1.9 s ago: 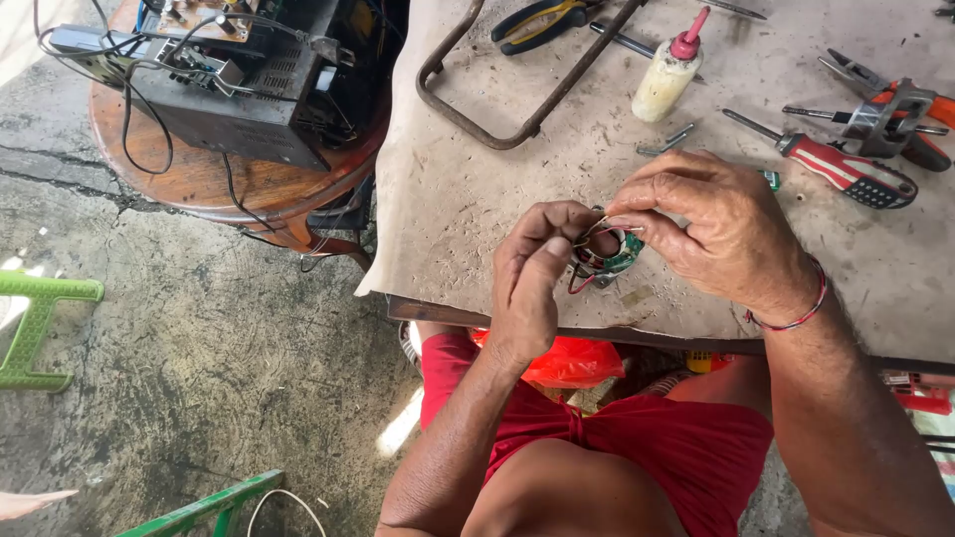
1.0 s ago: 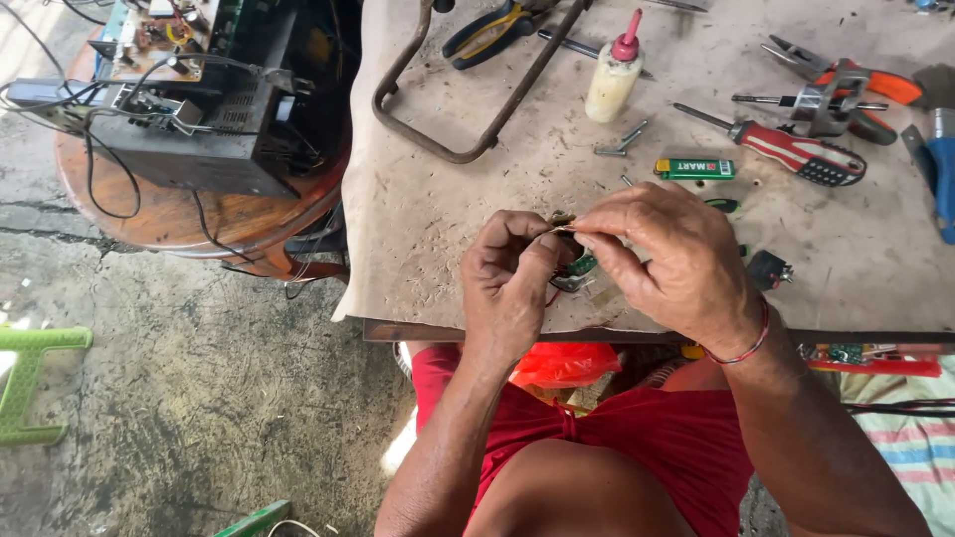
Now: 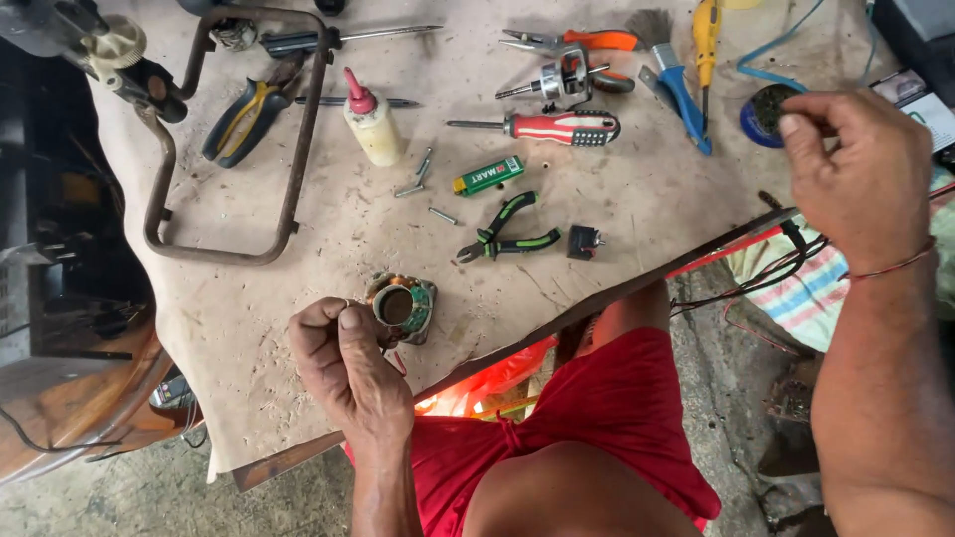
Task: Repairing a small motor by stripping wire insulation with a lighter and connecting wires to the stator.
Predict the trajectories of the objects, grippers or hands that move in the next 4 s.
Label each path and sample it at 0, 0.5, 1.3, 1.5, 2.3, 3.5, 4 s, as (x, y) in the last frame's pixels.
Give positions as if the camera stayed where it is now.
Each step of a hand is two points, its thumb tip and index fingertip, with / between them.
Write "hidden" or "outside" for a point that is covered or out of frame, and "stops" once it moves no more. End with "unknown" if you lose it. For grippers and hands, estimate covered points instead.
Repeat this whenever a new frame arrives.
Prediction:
small motor stator with green circuit board and wires: (401, 307) (393, 312) (370, 326) (376, 322) (379, 322) (383, 323) (387, 314)
green lighter with yellow top: (488, 176) (488, 176) (488, 176) (488, 176) (453, 177) (404, 240) (380, 260)
left hand: (343, 318)/(348, 316) (340, 326)/(347, 323) (329, 323)/(344, 320) (335, 319)/(348, 319) (341, 313)/(356, 312) (338, 309)/(353, 303) (339, 301)/(351, 293)
right hand: (794, 119)/(792, 106) (560, 180)/(552, 171) (495, 246)/(476, 191) (499, 220)/(485, 181) (448, 190)/(438, 172) (396, 210)/(403, 228) (362, 218)/(377, 252)

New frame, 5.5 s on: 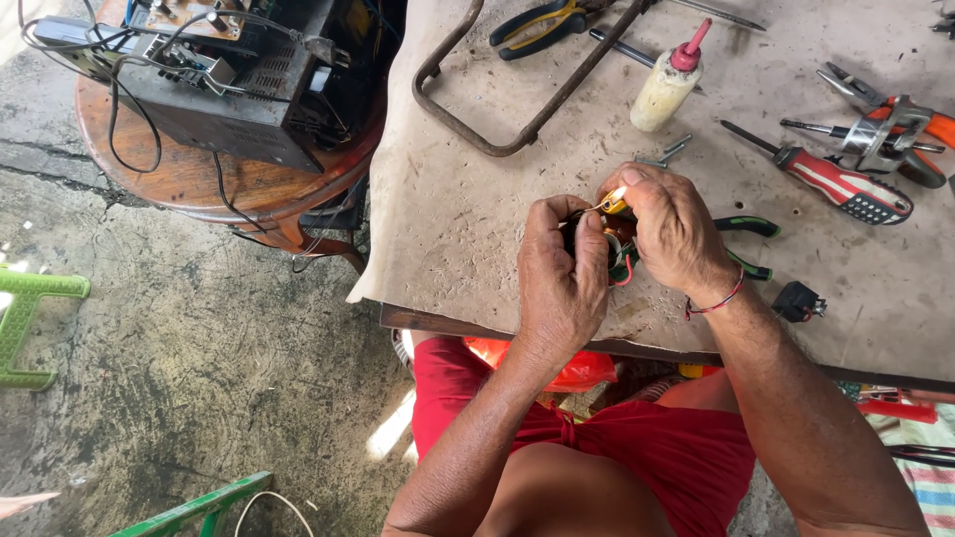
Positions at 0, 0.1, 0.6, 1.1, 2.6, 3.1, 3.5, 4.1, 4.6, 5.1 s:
green lighter with yellow top: (616, 207) (615, 208) (618, 208) (725, 162) (720, 208) stops
green and black wire cutters: (740, 240) (740, 240) (740, 240) (740, 240) (630, 214) (619, 221) (767, 150) (628, 223) (619, 222) (683, 175)
left hand: (588, 217)/(587, 214) (589, 217)/(589, 211) (590, 217)/(589, 213) (595, 217)/(594, 220) (588, 216)/(596, 222) (587, 216)/(600, 225) (577, 222)/(589, 233) (583, 220)/(592, 227) (583, 218)/(593, 227) (578, 222)/(587, 235)
right hand: (629, 167)/(602, 195) (631, 167)/(600, 197) (629, 170)/(601, 198) (701, 173)/(709, 158) (658, 224)/(633, 175) (642, 233)/(626, 184) (742, 148)/(759, 113) (649, 242)/(629, 187) (641, 238)/(627, 197) (663, 185)/(674, 151)

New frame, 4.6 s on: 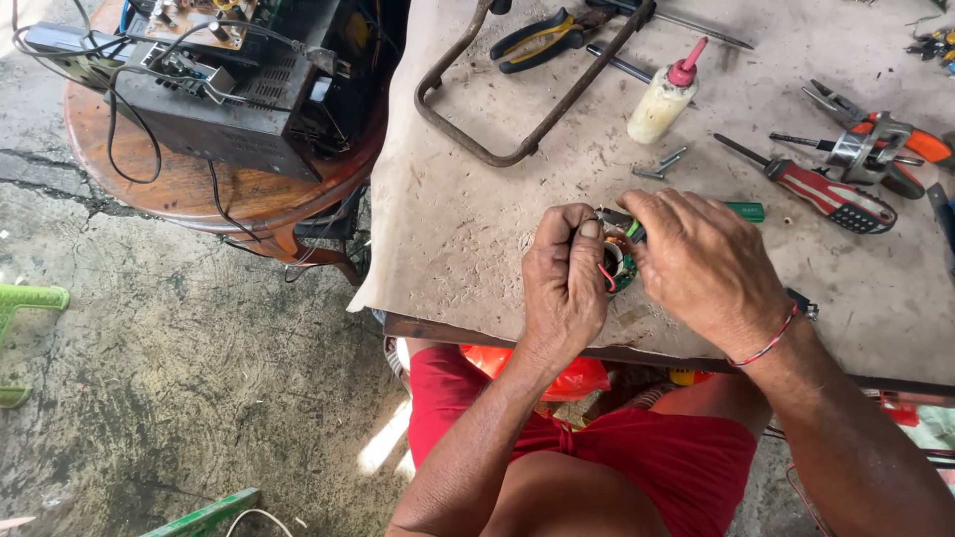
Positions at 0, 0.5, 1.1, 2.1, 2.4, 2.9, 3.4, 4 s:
green and black wire cutters: (628, 227) (693, 179) (637, 208) (693, 264) (721, 271) stops
left hand: (590, 224)/(599, 232) (586, 227)/(593, 240) (590, 224)/(599, 235) (509, 248)/(504, 214) (561, 258)/(565, 219) (593, 267)/(587, 247) (587, 257)/(586, 252) (583, 270)/(582, 245)
right hand: (643, 244)/(630, 204) (667, 192)/(676, 159) (613, 211)/(610, 190) (671, 274)/(693, 254) (640, 300)/(639, 270) (614, 280)/(619, 264) (640, 244)/(650, 247) (649, 206)/(657, 217)

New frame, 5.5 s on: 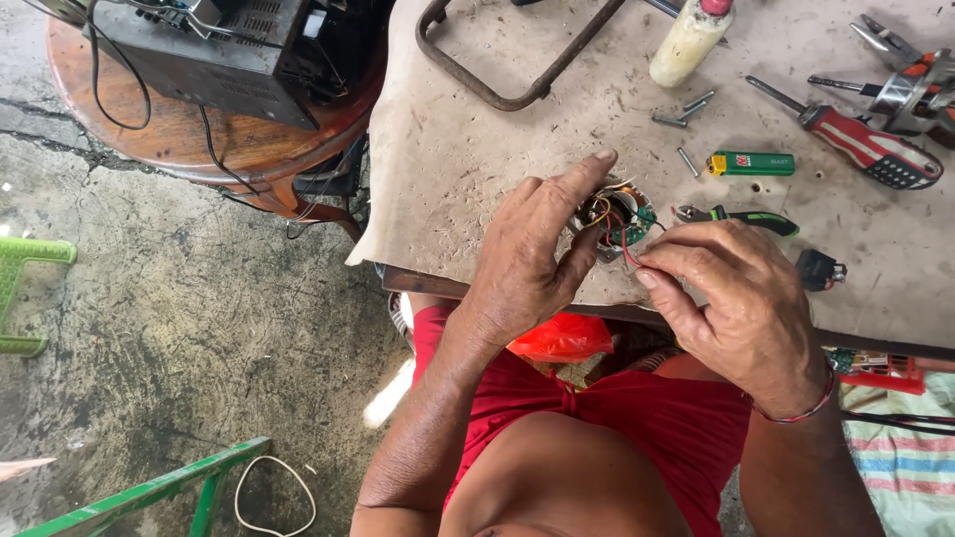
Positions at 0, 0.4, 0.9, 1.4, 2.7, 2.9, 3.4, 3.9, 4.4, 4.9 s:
small motor stator with green circuit board and wires: (616, 218) (616, 215) (622, 231) (625, 199) (637, 216) (639, 215) (640, 216) (644, 213) (650, 214) hidden
green lighter with yellow top: (751, 164) (751, 164) (751, 164) (751, 164) (751, 164) (741, 158) (721, 204) (713, 197) (706, 202) (700, 202)
left hand: (597, 224)/(603, 160) (576, 231)/(596, 165) (638, 265)/(664, 201) (647, 225)/(655, 215) (645, 203)/(649, 200) (643, 199)/(646, 197) (644, 183)/(644, 181) (647, 187)/(649, 183) (656, 194)/(656, 191) (661, 199)/(660, 192)
right hand: (648, 264)/(642, 254) (664, 258)/(656, 252) (672, 262)/(682, 248) (685, 213)/(694, 207) (799, 142)/(792, 111) (736, 177)/(726, 141) (704, 213)/(674, 187) (712, 199)/(682, 178) (718, 157)/(654, 209) (727, 158)/(655, 195)

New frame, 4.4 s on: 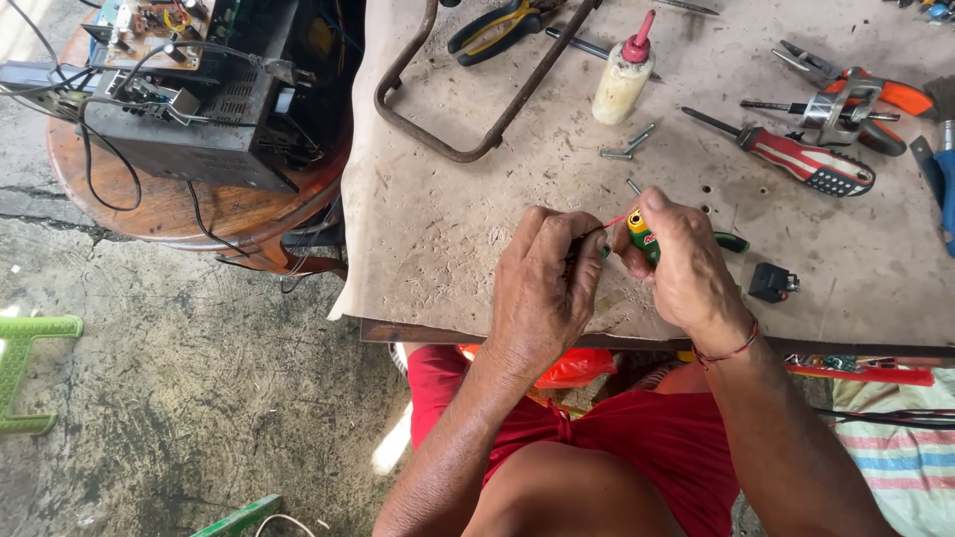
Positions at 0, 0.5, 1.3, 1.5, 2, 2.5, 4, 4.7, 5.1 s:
green lighter with yellow top: (645, 237) (639, 239) (654, 244) (642, 243) (634, 248) (632, 247) (633, 247) (710, 194) (710, 194)
green and black wire cutters: (728, 243) (728, 243) (728, 243) (728, 243) (728, 243) (728, 243) (728, 243) (666, 258) (736, 218)
right hand: (656, 191)/(610, 241) (665, 191)/(608, 229) (667, 204)/(618, 237) (654, 218)/(613, 248) (644, 218)/(618, 234) (641, 214)/(608, 232) (643, 218)/(606, 239) (660, 286)/(680, 228) (716, 232)/(723, 181)

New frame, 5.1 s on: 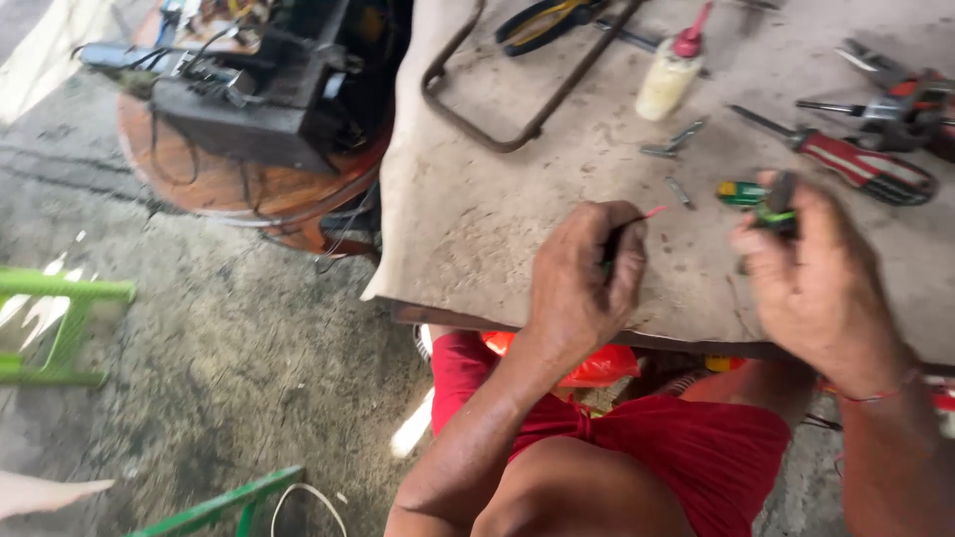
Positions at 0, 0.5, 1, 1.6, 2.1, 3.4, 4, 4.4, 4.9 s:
small motor stator with green circuit board and wires: hidden hidden hidden (627, 247) (599, 248) hidden hidden hidden hidden
green and black wire cutters: (776, 213) (658, 234) (651, 231) (808, 168) (686, 245) hidden (702, 251) (702, 251) hidden
left hand: (633, 232)/(638, 222) (625, 229)/(626, 226) (625, 226)/(627, 229) (609, 217)/(619, 215) (578, 209)/(592, 220) (629, 250)/(626, 242) (622, 250)/(642, 222) (630, 244)/(644, 225) (633, 241)/(633, 238)
right hand: (755, 232)/(767, 180) (667, 253)/(656, 202) (647, 256)/(649, 200) (776, 176)/(814, 137) (669, 256)/(687, 216) (668, 244)/(660, 261) (667, 239)/(666, 235) (669, 232)/(671, 228) (666, 231)/(662, 245)

